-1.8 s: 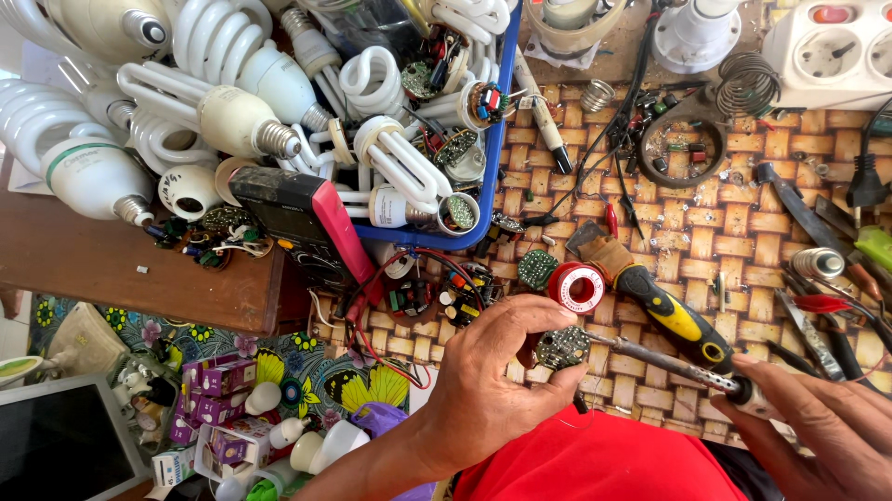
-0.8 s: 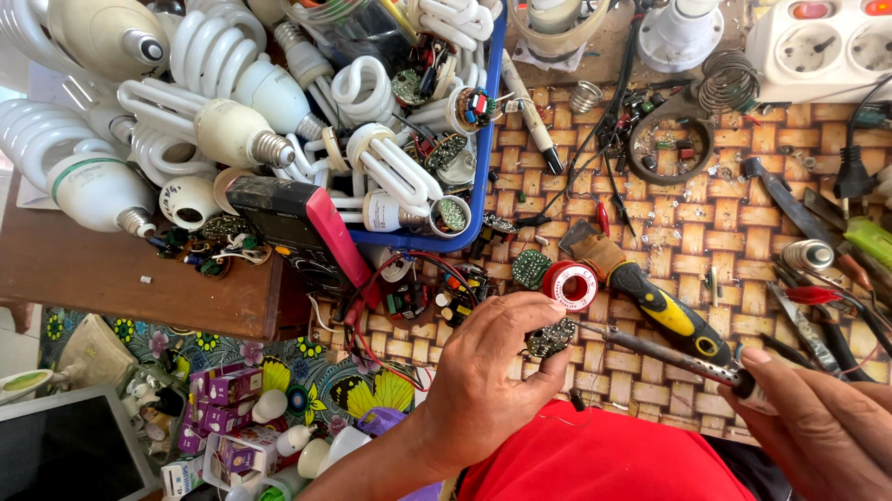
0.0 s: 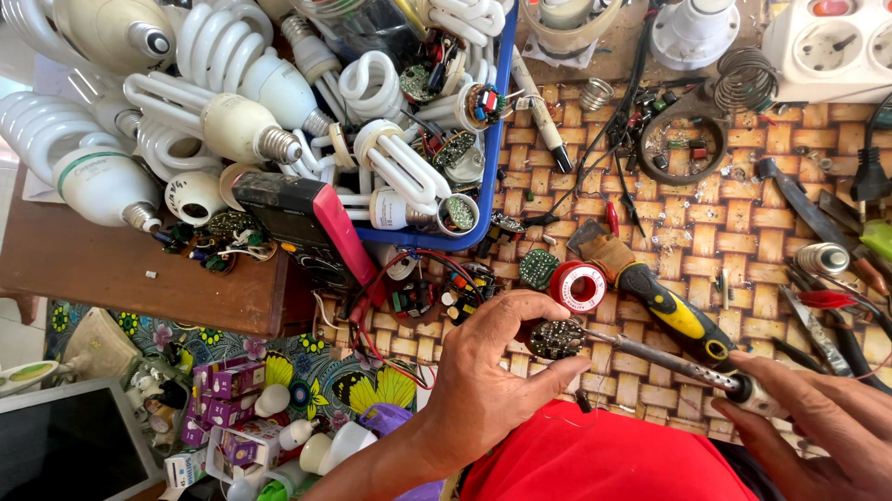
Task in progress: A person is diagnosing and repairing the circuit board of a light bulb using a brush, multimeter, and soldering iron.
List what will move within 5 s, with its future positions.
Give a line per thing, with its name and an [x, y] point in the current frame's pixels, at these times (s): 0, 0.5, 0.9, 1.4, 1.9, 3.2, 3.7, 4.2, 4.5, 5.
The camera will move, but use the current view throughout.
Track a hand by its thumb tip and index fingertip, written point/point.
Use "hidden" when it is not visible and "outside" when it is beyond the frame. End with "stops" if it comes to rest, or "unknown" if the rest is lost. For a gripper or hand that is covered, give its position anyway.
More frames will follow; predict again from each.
left hand: [586, 364]/[563, 314] [568, 353]/[563, 318] [567, 348]/[566, 314] [564, 342]/[573, 307] [564, 346]/[570, 303] [561, 345]/[569, 308] [556, 344]/[559, 299] stops

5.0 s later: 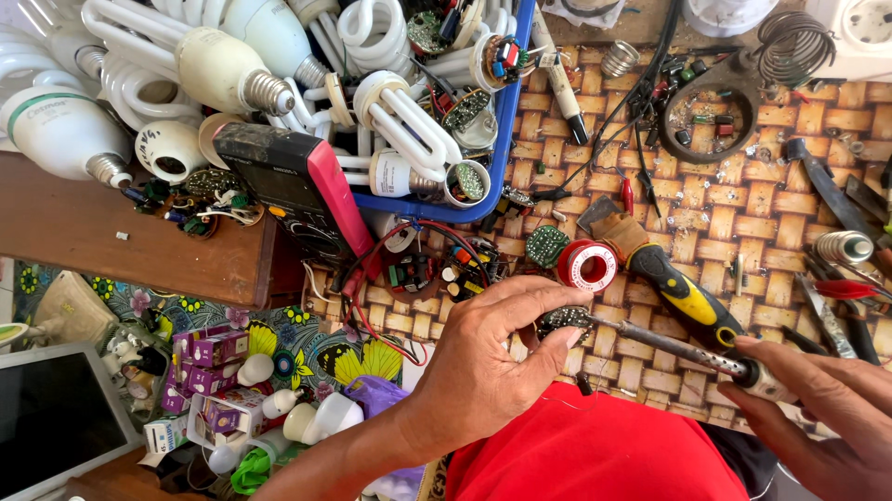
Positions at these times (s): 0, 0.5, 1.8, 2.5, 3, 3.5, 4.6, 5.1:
small round circuit board: [564, 320] [566, 326] [573, 330] [575, 337] [574, 335] [577, 332] stops
soldering iron: [754, 374] [749, 375] [746, 387] [744, 392] [745, 390] [747, 390] [751, 388] [786, 368]
left hand: [571, 333]/[588, 295] [578, 341]/[587, 295] [573, 345]/[567, 322] [581, 354]/[562, 328] [580, 349]/[565, 325] [582, 346]/[577, 320] [587, 336]/[579, 315] [583, 336]/[581, 310]
right hand: [733, 395]/[747, 337] [724, 386]/[744, 340] [720, 398]/[740, 348] [714, 403]/[736, 352] [721, 401]/[737, 353] [722, 402]/[742, 353] [729, 401]/[748, 352] [728, 382]/[753, 329]

